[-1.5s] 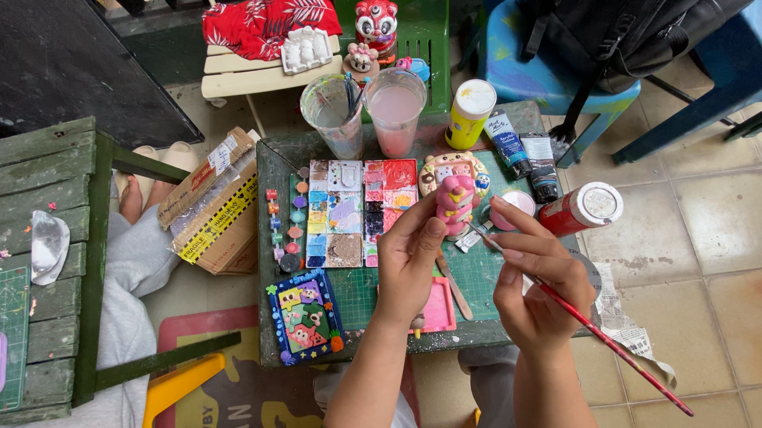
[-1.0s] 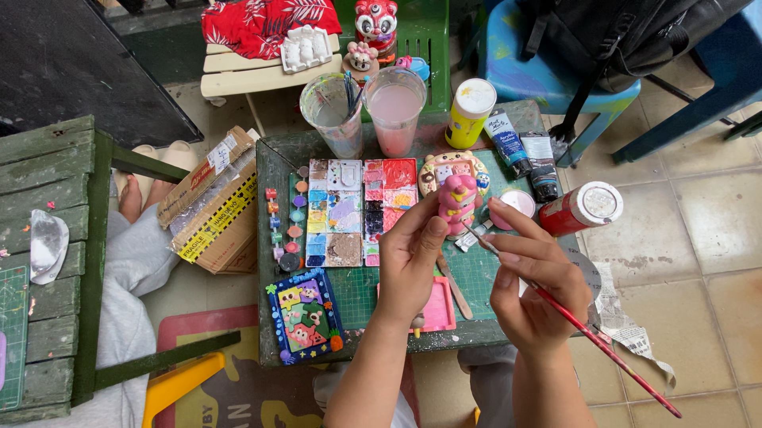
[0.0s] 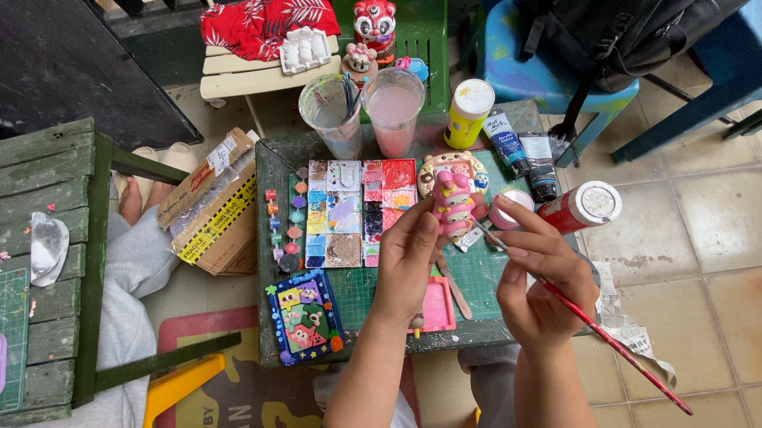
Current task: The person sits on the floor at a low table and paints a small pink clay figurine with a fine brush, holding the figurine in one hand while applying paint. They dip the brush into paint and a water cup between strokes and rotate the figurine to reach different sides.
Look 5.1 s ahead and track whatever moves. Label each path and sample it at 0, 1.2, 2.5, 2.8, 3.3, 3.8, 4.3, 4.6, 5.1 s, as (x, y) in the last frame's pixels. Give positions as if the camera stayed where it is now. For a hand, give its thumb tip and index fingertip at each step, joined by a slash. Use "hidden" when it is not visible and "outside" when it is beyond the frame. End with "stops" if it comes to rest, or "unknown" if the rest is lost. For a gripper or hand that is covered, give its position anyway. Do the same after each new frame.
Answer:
pink clay figurine: (454, 204) (437, 194) (395, 179) (396, 179) (400, 179) (427, 187) (445, 198) (447, 202) (435, 200)
red fine paintbrush: (581, 315) (602, 253) (491, 226) (485, 225) (534, 212) (587, 234) (570, 291) (575, 292) (571, 270)
left hand: (429, 218)/(444, 194) (410, 202)/(439, 183) (375, 190)/(395, 169) (376, 189)/(395, 168) (383, 190)/(400, 169) (406, 199)/(424, 175) (422, 207)/(440, 184) (424, 213)/(440, 189) (411, 211)/(429, 187)
right hand: (511, 255)/(526, 253) (549, 229)/(547, 231) (470, 234)/(474, 223) (467, 232)/(471, 223) (499, 216)/(499, 213) (550, 225)/(543, 226) (519, 257)/(530, 254) (518, 258)/(527, 256) (518, 246)/(525, 239)

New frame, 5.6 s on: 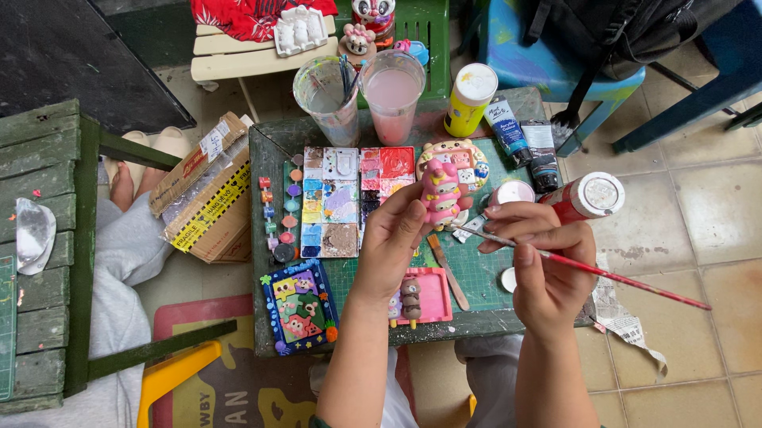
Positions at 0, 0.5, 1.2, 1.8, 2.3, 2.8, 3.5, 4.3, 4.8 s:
red fine paintbrush: (580, 265) (569, 308) (565, 309) (564, 307) (563, 308) (560, 307) (558, 305) (555, 306) (564, 306)
right hand: (522, 242)/(533, 240) (503, 254)/(529, 254) (498, 253)/(523, 255) (499, 252)/(523, 255) (497, 252)/(519, 256) (496, 251)/(518, 254) (497, 249)/(517, 254) (493, 250)/(514, 254) (502, 251)/(522, 252)

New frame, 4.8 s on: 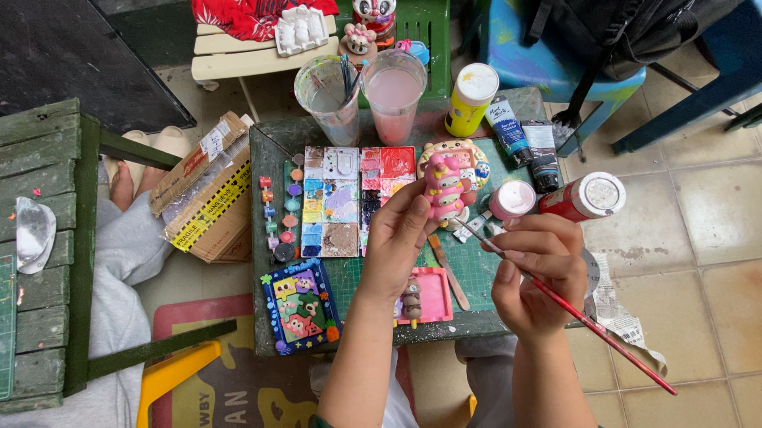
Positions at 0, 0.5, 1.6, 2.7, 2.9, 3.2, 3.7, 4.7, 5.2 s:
red fine paintbrush: (566, 306) (566, 305) (574, 298) (585, 298) (581, 300) (575, 304) (561, 302) (566, 297) (568, 304)
left hand: (419, 201)/(437, 176) (428, 203)/(445, 176) (427, 204)/(446, 178) (422, 200)/(439, 176) (427, 204)/(442, 174) (436, 202)/(447, 173) (435, 204)/(439, 174) (424, 200)/(437, 173) (423, 198)/(438, 174)
right hand: (503, 250)/(523, 252) (501, 251)/(522, 250) (507, 244)/(526, 246) (517, 249)/(539, 251) (513, 247)/(536, 249) (506, 244)/(528, 245) (495, 244)/(518, 246) stops

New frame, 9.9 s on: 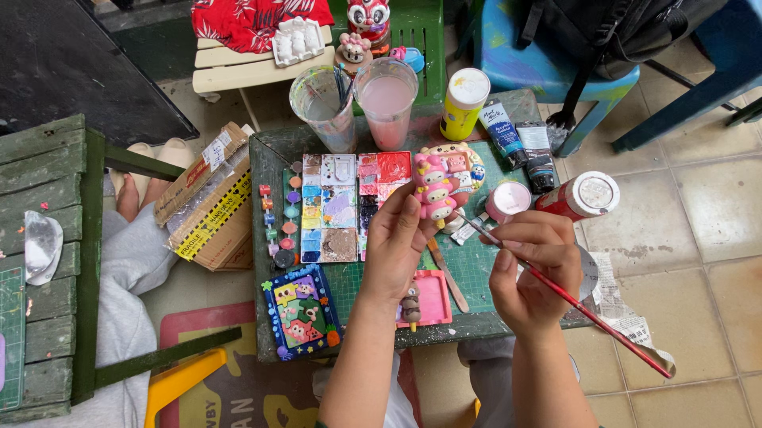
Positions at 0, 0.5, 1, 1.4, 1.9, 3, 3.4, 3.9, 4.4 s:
red fine paintbrush: (562, 294) (556, 295) (557, 291) (563, 291) (554, 293) (552, 294) (552, 290) (553, 293) (547, 297)
right hand: (500, 242)/(519, 242) (493, 244)/(512, 246) (491, 243)/(513, 245) (500, 244)/(522, 246) (490, 245)/(510, 247) (486, 244)/(507, 246) (490, 242)/(509, 243) (487, 242)/(506, 244) (483, 245)/(500, 249)

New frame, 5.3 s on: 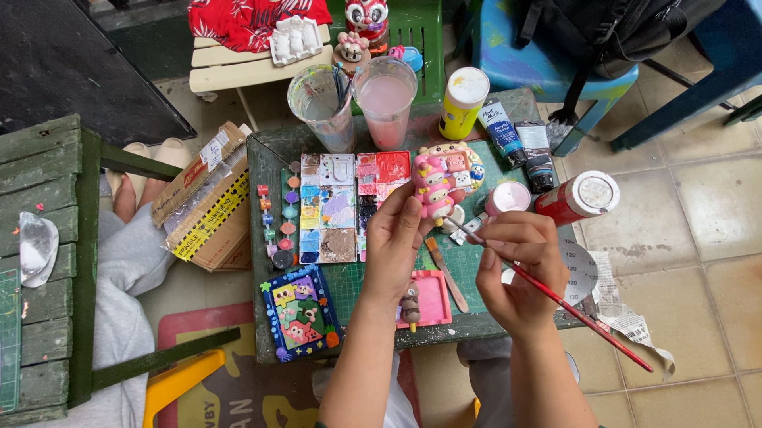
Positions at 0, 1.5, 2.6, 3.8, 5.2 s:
red fine paintbrush: (549, 292) (553, 291) (542, 294) (549, 288) (567, 206)
right hand: (483, 243)/(502, 246) (490, 239)/(511, 242) (482, 245)/(501, 246) (485, 241)/(503, 243) (555, 200)/(551, 191)

